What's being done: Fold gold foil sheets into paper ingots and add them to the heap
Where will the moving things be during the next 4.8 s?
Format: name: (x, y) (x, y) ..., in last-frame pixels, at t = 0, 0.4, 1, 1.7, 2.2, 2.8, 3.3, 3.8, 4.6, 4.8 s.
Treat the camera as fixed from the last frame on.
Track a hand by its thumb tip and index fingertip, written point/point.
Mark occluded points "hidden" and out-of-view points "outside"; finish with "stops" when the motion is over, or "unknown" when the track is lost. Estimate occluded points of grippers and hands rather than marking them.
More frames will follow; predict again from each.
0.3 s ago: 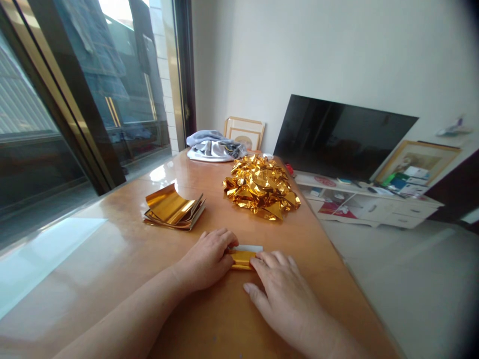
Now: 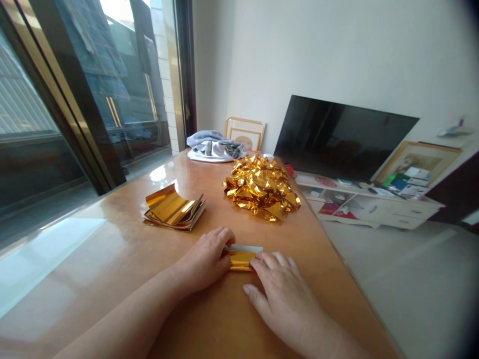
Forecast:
gold foil sheet: (243, 257) (244, 259) (245, 259) (246, 259) (246, 260) (246, 259) (249, 259) (250, 259) stops
left hand: (224, 257)/(233, 250) (228, 256)/(232, 259) (238, 257)/(241, 266) (238, 258)/(239, 268) (236, 258)/(238, 257) (235, 255)/(234, 258) (238, 257)/(245, 262) (241, 260)/(249, 258) stops
right hand: (250, 285)/(249, 266) (250, 285)/(248, 264) (251, 288)/(248, 265) (265, 272)/(261, 273) (264, 272)/(261, 272) (263, 272)/(261, 271) (263, 278)/(264, 276) (267, 266)/(263, 254) (265, 303)/(266, 269) (270, 286)/(268, 262)

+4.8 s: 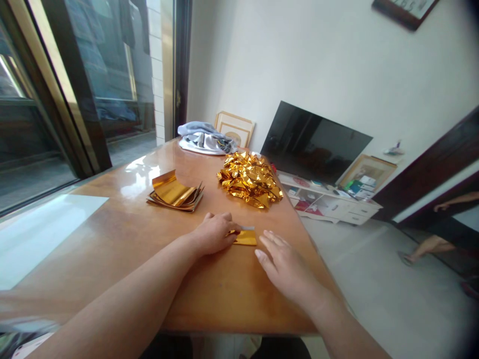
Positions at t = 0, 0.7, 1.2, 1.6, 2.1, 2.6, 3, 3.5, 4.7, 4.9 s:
gold foil sheet: (245, 236) (240, 234) (240, 235) (239, 234) (238, 234) (237, 236) (237, 237) (239, 237) (233, 229) (234, 222)
left hand: (237, 236)/(241, 234) (224, 231)/(237, 233) (225, 232)/(236, 232) (232, 232)/(236, 230) (230, 231)/(234, 222) (230, 232)/(234, 226) (230, 231)/(234, 231) (231, 235)/(235, 227) (231, 232)/(233, 224) (228, 228)/(230, 218)
right hand: (260, 253)/(258, 237) (249, 258)/(240, 241) (247, 261)/(228, 241) (251, 254)/(238, 240) (249, 235)/(245, 225) (249, 237)/(248, 232) (252, 233)/(249, 233) (253, 227)/(246, 220) (248, 238)/(237, 231) (242, 239)/(236, 228)

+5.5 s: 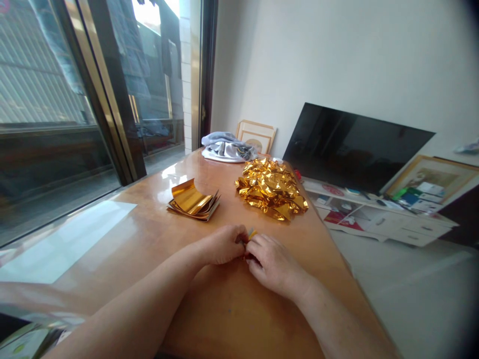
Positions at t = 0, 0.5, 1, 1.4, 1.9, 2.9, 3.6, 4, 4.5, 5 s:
left hand: (242, 251)/(248, 247) (232, 251)/(239, 256) (233, 252)/(237, 258) (234, 252)/(234, 258) (239, 250)/(233, 254) stops
right hand: (252, 258)/(249, 260) (253, 261)/(249, 260) (253, 249)/(253, 257) (252, 246)/(253, 252) (256, 245)/(259, 253) (252, 244)/(255, 249) stops

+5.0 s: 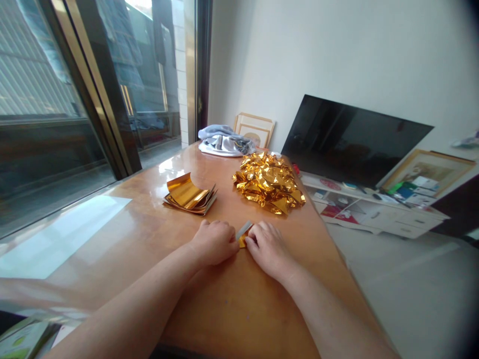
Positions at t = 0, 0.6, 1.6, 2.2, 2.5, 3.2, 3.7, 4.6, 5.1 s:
gold foil sheet: (242, 237) (242, 239) (246, 239) (243, 237) (241, 236) (246, 236) (251, 234) (251, 248) (254, 251)
left hand: (236, 242)/(230, 247) (234, 242)/(243, 241) (235, 241)/(242, 242) (231, 241)/(244, 246) (232, 243)/(240, 249) (239, 242)/(240, 234) (242, 239)/(238, 237) (242, 238)/(246, 220) (251, 263)/(250, 253)
right hand: (249, 239)/(252, 241) (249, 239)/(252, 241) (258, 242)/(258, 245) (246, 246)/(246, 249) (238, 248)/(242, 250) (258, 233)/(258, 230) (261, 233)/(262, 230) (256, 245)/(256, 237) (256, 241)/(258, 235)

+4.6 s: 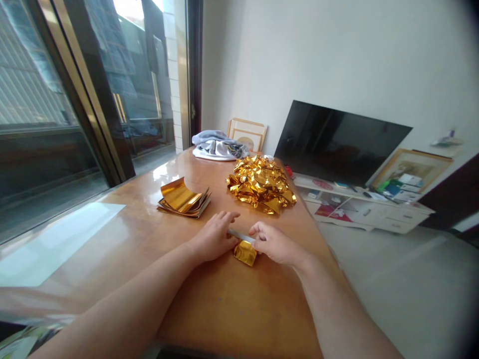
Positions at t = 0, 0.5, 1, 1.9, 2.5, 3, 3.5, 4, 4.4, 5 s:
left hand: (236, 239)/(240, 221) (244, 262)/(243, 252) (248, 260)/(244, 255) (237, 250)/(239, 255) (235, 251)/(238, 248) (235, 251)/(241, 251) stops
right hand: (249, 245)/(249, 237) (250, 241)/(252, 235) (258, 243)/(256, 242) (253, 254)/(254, 256) (246, 244)/(258, 249) (245, 245)/(257, 249) (245, 244)/(257, 248) (249, 244)/(260, 247) (259, 245)/(270, 247) (253, 246)/(256, 250)

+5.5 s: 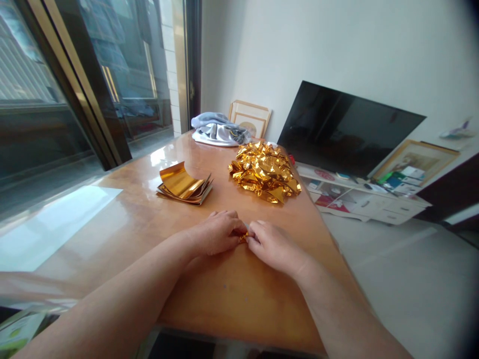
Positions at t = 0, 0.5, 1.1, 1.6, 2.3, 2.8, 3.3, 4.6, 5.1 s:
gold foil sheet: (245, 236) (244, 235) (242, 237) (246, 232) (245, 232) (249, 210) (248, 232) (244, 235) (245, 235)
left hand: (242, 239)/(246, 241) (241, 239)/(248, 241) (240, 234)/(248, 238) (241, 236)/(244, 224) (240, 236)/(244, 221) (248, 217)/(240, 194) (250, 229)/(247, 212) (242, 232)/(243, 233) (235, 244)/(239, 241)
right hand: (249, 237)/(250, 240) (246, 240)/(251, 241) (242, 244)/(251, 239) (259, 227)/(261, 229) (252, 233)/(257, 233) (257, 219)/(262, 222) (256, 214)/(256, 211) (256, 240)/(253, 242) (260, 239)/(259, 244)

